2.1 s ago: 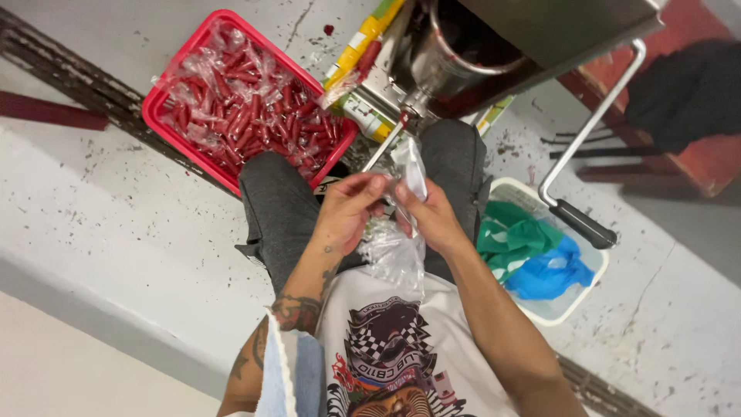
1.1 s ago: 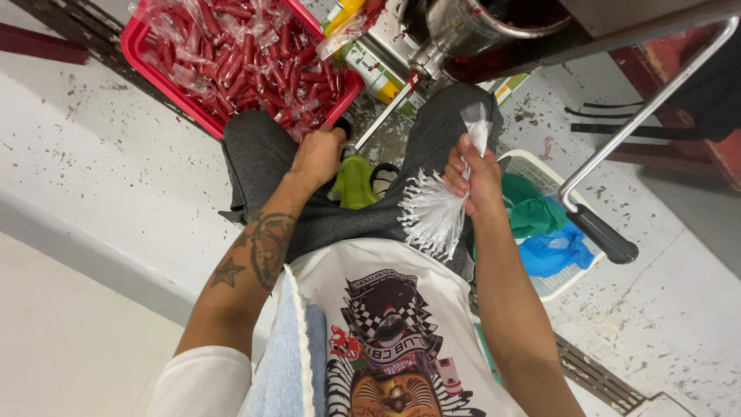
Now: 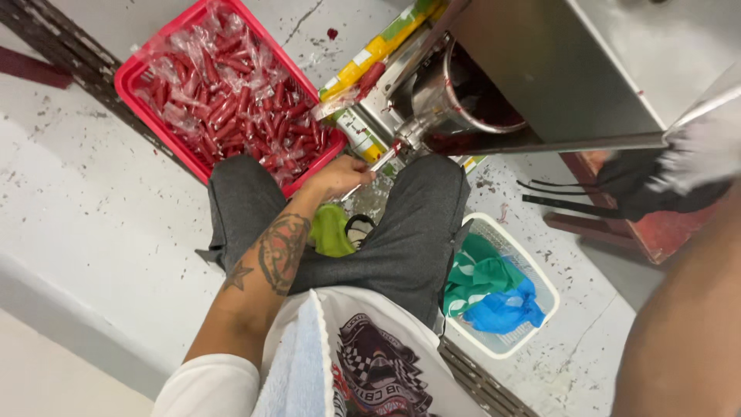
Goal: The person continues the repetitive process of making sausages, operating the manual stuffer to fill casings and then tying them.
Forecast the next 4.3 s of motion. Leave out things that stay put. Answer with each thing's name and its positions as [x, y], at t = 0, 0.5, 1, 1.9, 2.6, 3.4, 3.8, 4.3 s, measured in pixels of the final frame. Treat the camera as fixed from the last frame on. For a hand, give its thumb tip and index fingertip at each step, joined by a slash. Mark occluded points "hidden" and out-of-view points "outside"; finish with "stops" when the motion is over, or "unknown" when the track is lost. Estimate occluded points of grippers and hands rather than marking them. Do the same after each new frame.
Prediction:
bundle of clear plastic casings: hidden [522, 233] [542, 210] [405, 251] [398, 247] [425, 251] [427, 248] [527, 219]
metal crank with black grip: hidden [575, 167] [597, 136] [612, 152] [612, 152] [612, 152] [612, 152] [590, 151]
single sausage casing: [373, 169] [339, 203] [334, 206] hidden hidden hidden hidden hidden
single sausage casing: hidden hidden hidden hidden [388, 209] [323, 188] [349, 192] [376, 172]
left hand: [380, 183]/[375, 186] [359, 194]/[354, 193] [352, 207]/[359, 204] [403, 209]/[398, 198] [389, 202]/[389, 189] [320, 200]/[321, 196] [348, 204]/[345, 205] [374, 190]/[364, 185]

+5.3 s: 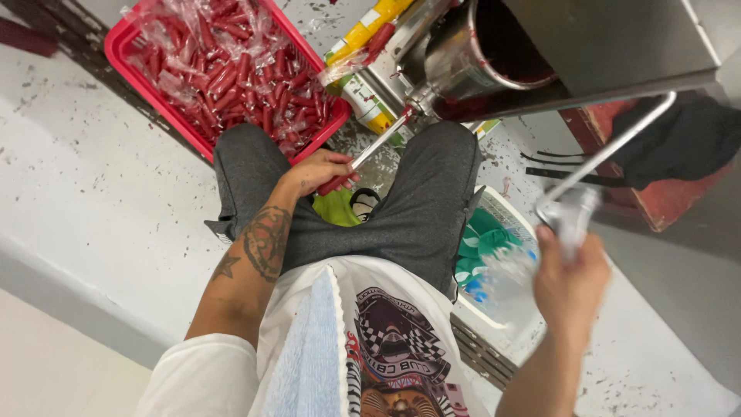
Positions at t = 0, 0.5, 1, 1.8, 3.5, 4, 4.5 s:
bundle of clear plastic casings: [533, 261] [430, 221] [420, 209] [432, 212] [668, 230] hidden hidden
metal crank with black grip: [593, 162] [648, 95] [648, 95] [648, 95] [677, 164] hidden hidden
single sausage casing: [337, 181] [303, 115] hidden hidden hidden hidden hidden
single sausage casing: hidden hidden [413, 168] [344, 159] [362, 159] [343, 173] [340, 179]
left hand: [357, 174]/[362, 172] [330, 139]/[321, 119] [418, 168]/[410, 148] [340, 168]/[340, 159] [371, 161]/[375, 169] [361, 168]/[360, 167] [359, 177]/[361, 171]
right hand: [550, 239]/[561, 234] [425, 203]/[436, 195] [413, 187]/[423, 186] [454, 168]/[453, 199] [681, 279]/[707, 273] unknown

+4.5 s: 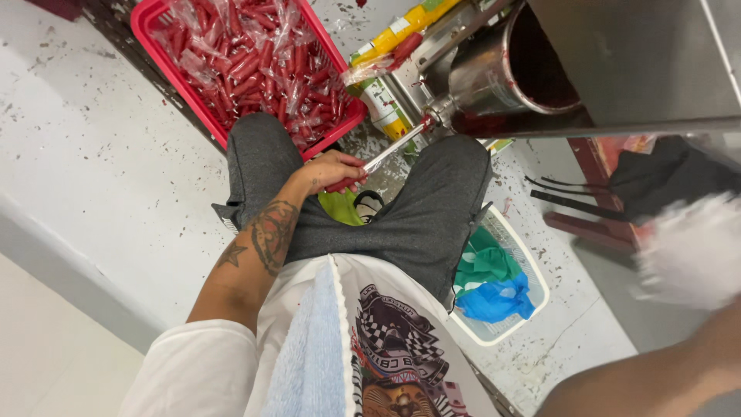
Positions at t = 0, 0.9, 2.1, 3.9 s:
single sausage casing: hidden hidden [341, 167] [370, 155]
left hand: [367, 181]/[368, 176] [434, 197]/[424, 179] [329, 169]/[335, 167] [378, 156]/[377, 161]

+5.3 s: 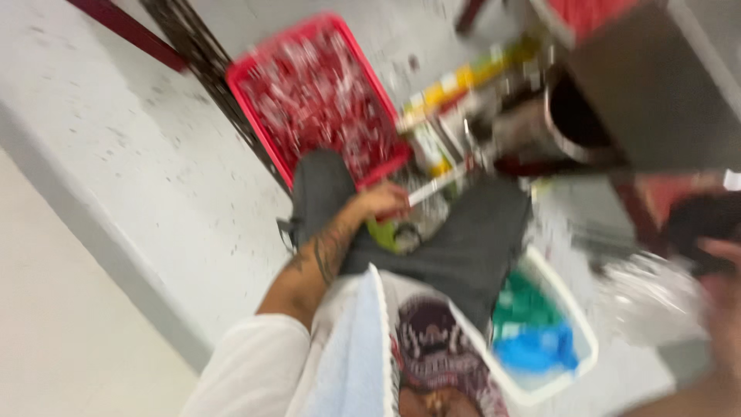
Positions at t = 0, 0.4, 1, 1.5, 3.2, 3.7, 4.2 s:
bundle of clear plastic casings: [654, 299] [566, 309] [482, 250] [478, 252] hidden [591, 245] [582, 262]
metal crank with black grip: outside outside outside outside hidden [664, 201] [655, 199]
single sausage casing: hidden hidden hidden [494, 186] [445, 181] [404, 206] [396, 210]
left hand: [410, 213]/[416, 214] [407, 212]/[411, 212] [469, 212]/[462, 190] [488, 214]/[484, 180] [465, 159]/[445, 177] [419, 201]/[418, 206] [415, 205]/[413, 206]
right hand: [704, 301]/[705, 255] [609, 279]/[595, 270] [475, 232]/[493, 227] [490, 230]/[488, 238] unknown

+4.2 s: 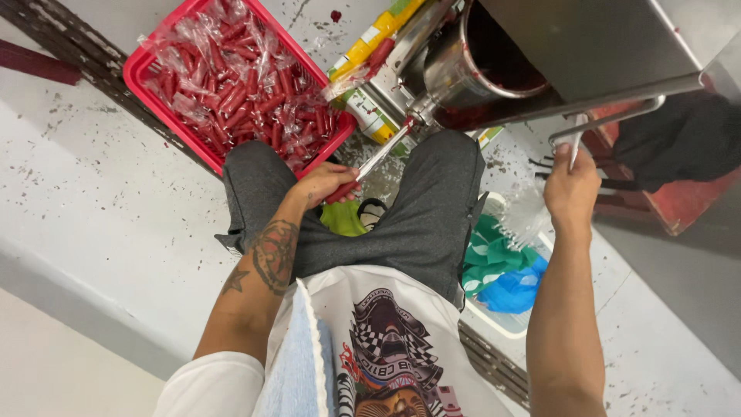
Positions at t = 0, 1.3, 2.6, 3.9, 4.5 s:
bundle of clear plastic casings: [537, 203] [426, 224] [436, 223] [534, 266] [604, 280]
metal crank with black grip: [596, 124] [598, 113] [598, 113] [586, 181] [639, 182]
single sausage casing: hidden [421, 173] [332, 178] [355, 180] [345, 191]
left hand: [362, 179]/[362, 180] [428, 179]/[424, 166] [333, 188]/[330, 180] [371, 171]/[373, 178] [366, 181]/[369, 187]
right hand: [569, 151]/[561, 165] [439, 184]/[432, 195] [467, 171]/[453, 189] [554, 248]/[564, 237] [626, 268]/[641, 252]

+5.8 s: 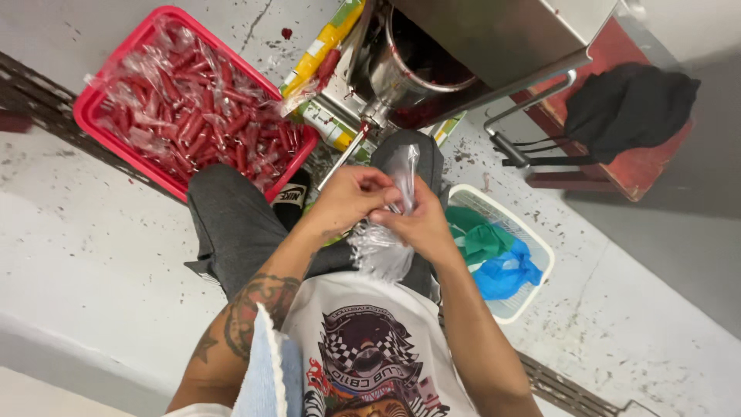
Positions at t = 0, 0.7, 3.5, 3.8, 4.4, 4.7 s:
bundle of clear plastic casings: [388, 226] [396, 216] hidden [481, 255] [391, 237] [385, 237]
metal crank with black grip: [515, 110] [515, 110] hidden [521, 138] stops
single sausage casing: hidden [352, 213] [317, 193] [304, 195] hidden hidden
left hand: [402, 198]/[395, 191] [351, 194]/[342, 185] [326, 200]/[331, 197] [316, 198]/[318, 195] [384, 201]/[375, 193] [407, 218]/[398, 193]
right hand: [375, 216]/[389, 188] [413, 180]/[415, 197] unknown

